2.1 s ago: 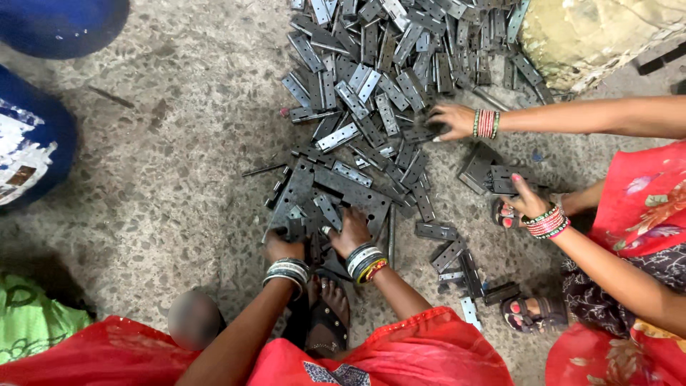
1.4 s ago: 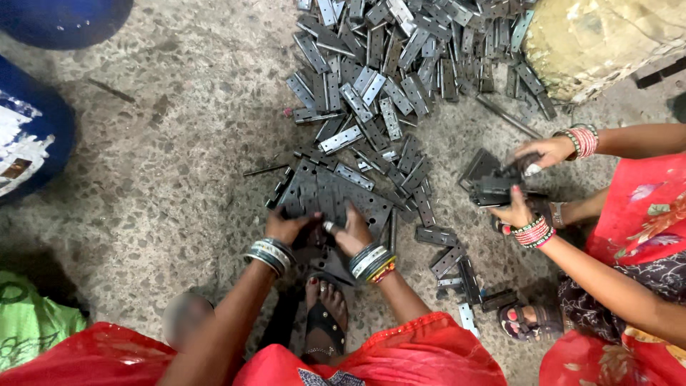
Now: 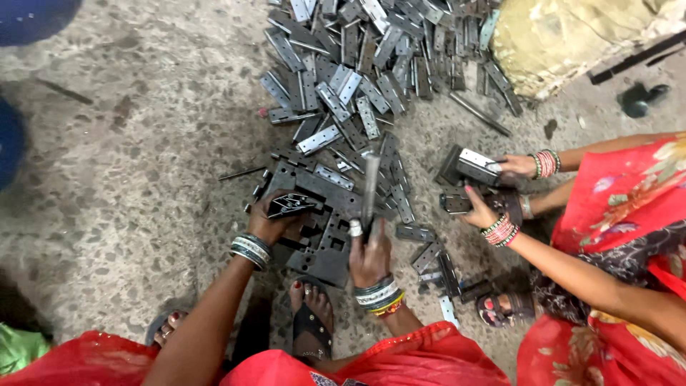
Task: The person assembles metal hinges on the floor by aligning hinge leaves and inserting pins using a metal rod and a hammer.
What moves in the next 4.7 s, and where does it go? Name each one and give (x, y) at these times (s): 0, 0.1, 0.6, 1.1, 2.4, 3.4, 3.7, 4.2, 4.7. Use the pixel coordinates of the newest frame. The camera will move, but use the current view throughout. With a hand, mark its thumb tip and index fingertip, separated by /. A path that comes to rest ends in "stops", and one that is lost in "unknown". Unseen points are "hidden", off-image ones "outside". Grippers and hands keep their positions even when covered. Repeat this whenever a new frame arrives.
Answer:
stack of metal hinges: (293, 205) (292, 207) (289, 209) (196, 134) hidden hidden hidden hidden hidden
long steel bolt: (370, 195) (319, 201) (321, 207) (381, 249) stops
bunch of metal hinges: hidden hidden hidden hidden (263, 182) (262, 198) (264, 197) (258, 197) (292, 180)
left hand: (300, 216)/(296, 197) (300, 218)/(296, 198) (297, 216)/(291, 195) (199, 130)/(196, 138) (267, 192)/(262, 184) (257, 177)/(263, 178) (253, 185)/(265, 182) (258, 186)/(256, 188) (285, 172)/(295, 172)
right hand: (351, 231)/(361, 225) (336, 232)/(350, 219) (458, 198)/(470, 169) (457, 196)/(476, 164) (358, 197)/(364, 185) (324, 162)/(323, 156) (324, 165)/(326, 155) (318, 165)/(319, 156) (333, 180)/(332, 174)

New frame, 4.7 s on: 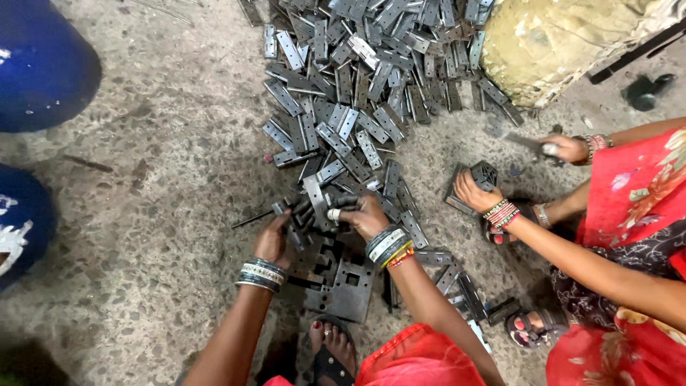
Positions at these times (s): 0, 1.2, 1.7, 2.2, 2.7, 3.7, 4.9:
bunch of metal hinges: (295, 220) (327, 247) (311, 250) (311, 258) (309, 252) (331, 239) (292, 249)
steel hinge: hidden (357, 185) (357, 185) (360, 195) (370, 211) (358, 236) hidden
left hand: (287, 214)/(298, 212) (326, 225)/(328, 227) (311, 223)/(311, 226) (311, 233)/(312, 235) (323, 237)/(313, 233) (334, 235)/(328, 226) (290, 222)/(287, 230)
right hand: (334, 216)/(332, 210) (409, 217)/(416, 206) (377, 206)/(376, 195) (381, 196)/(374, 178) (373, 218)/(377, 204) (372, 256)/(367, 254) (372, 244)/(374, 231)

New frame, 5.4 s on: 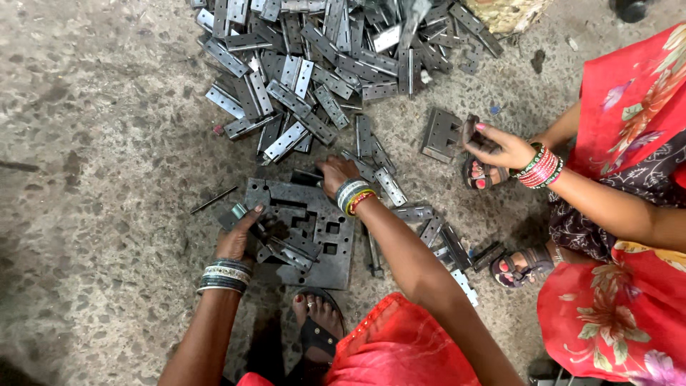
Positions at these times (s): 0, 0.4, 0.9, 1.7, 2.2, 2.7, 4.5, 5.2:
bunch of metal hinges: (268, 233) (271, 230) (272, 237) (294, 243) (299, 233) (326, 232) (346, 212) (348, 221)
steel hinge: (308, 178) (308, 174) (322, 176) (341, 210) (350, 199) stops
left hand: (258, 209)/(256, 213) (263, 207)/(233, 226) (258, 207)/(257, 212) (288, 211)/(284, 211) (295, 202)/(294, 205) (341, 219)/(327, 208) (363, 221)/(357, 205) (368, 220)/(359, 211)
right hand: (328, 178)/(322, 168) (328, 180)/(320, 163) (332, 185)/(331, 167) (344, 219)/(342, 201) (365, 230)/(372, 218) (478, 257)/(484, 248) (471, 164)/(455, 171) (456, 173)/(447, 160)

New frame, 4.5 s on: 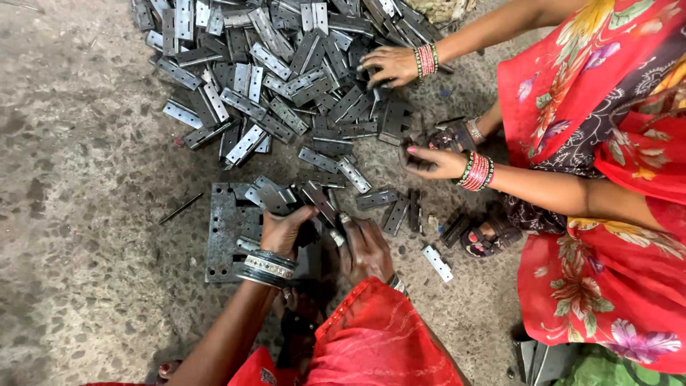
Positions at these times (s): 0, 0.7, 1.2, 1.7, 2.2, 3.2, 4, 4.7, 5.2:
bunch of metal hinges: (295, 204) (297, 212) (310, 218) (284, 225) (308, 228) (323, 235) (322, 231) (322, 234) (315, 235)
left hand: (312, 210)/(305, 196) (314, 208)/(308, 201) (313, 209)/(310, 201) (284, 216)/(289, 215) (313, 221)/(309, 210) (325, 224)/(323, 215) (313, 216)/(321, 215) (322, 220)/(317, 209) (316, 227)/(318, 219)
right hand: (422, 146)/(408, 155) (407, 156)/(399, 145) (333, 236)/(333, 226) (418, 222)/(430, 215) (387, 237)/(383, 226) (401, 239)/(408, 223) (402, 235)/(408, 225) (390, 254)/(387, 244) (426, 233)/(420, 213)

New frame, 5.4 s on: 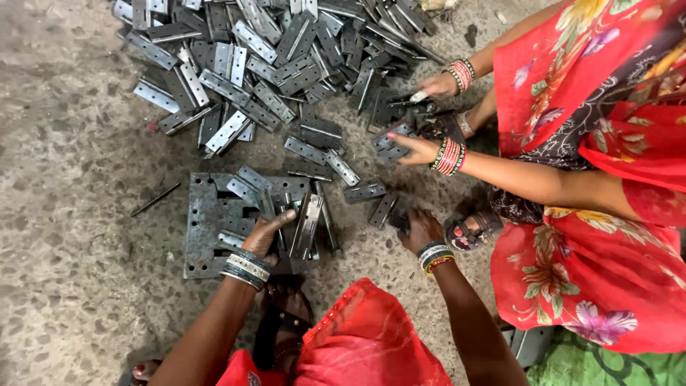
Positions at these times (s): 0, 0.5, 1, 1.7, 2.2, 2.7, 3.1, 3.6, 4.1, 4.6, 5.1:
bunch of metal hinges: (297, 223) (275, 207) (261, 200) (263, 194) (266, 198) (253, 198) (242, 215) (248, 214) stops
dark steel hinge: (364, 192) (364, 192) (364, 192) (364, 192) (364, 192) (364, 192) (367, 187) (360, 191) (346, 196) (351, 190) (358, 186)
left hand: (292, 214)/(293, 202) (263, 199)/(273, 195) (256, 192)/(264, 190) (286, 194)/(274, 196) (287, 199)/(275, 194) (258, 195)/(267, 190) (224, 201)/(237, 198) (230, 202)/(244, 200) stops
right hand: (401, 236)/(409, 214) (360, 198)/(372, 184) (374, 156)/(388, 123) (296, 203)/(309, 175) (297, 210)/(308, 187) (252, 229)/(273, 193) (365, 198)/(361, 177) (355, 199)/(357, 189) (349, 202)/(347, 191) (352, 195)/(348, 190) (368, 190)/(356, 178)

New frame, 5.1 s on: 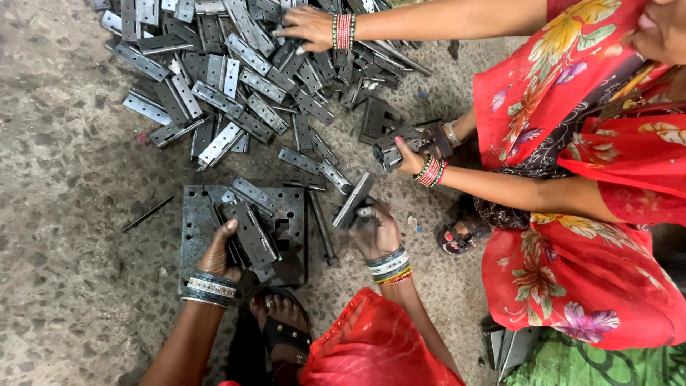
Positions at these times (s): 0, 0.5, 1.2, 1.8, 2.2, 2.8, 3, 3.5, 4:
dark steel hinge: (354, 200) (360, 205) (410, 216) (406, 220) (400, 223) (400, 225) (406, 212) (398, 212) (397, 207)
dark steel hinge: (376, 218) (376, 218) (376, 218) (395, 225) (388, 225) (394, 212) (401, 198) (395, 197) (397, 187)
right hand: (367, 206)/(354, 194) (369, 207)/(351, 193) (391, 217)/(403, 217) (398, 225)/(412, 220) (384, 226)/(402, 221) (397, 219)/(397, 205) (404, 207)/(402, 189) (405, 207)/(384, 181) (406, 200)/(388, 175)

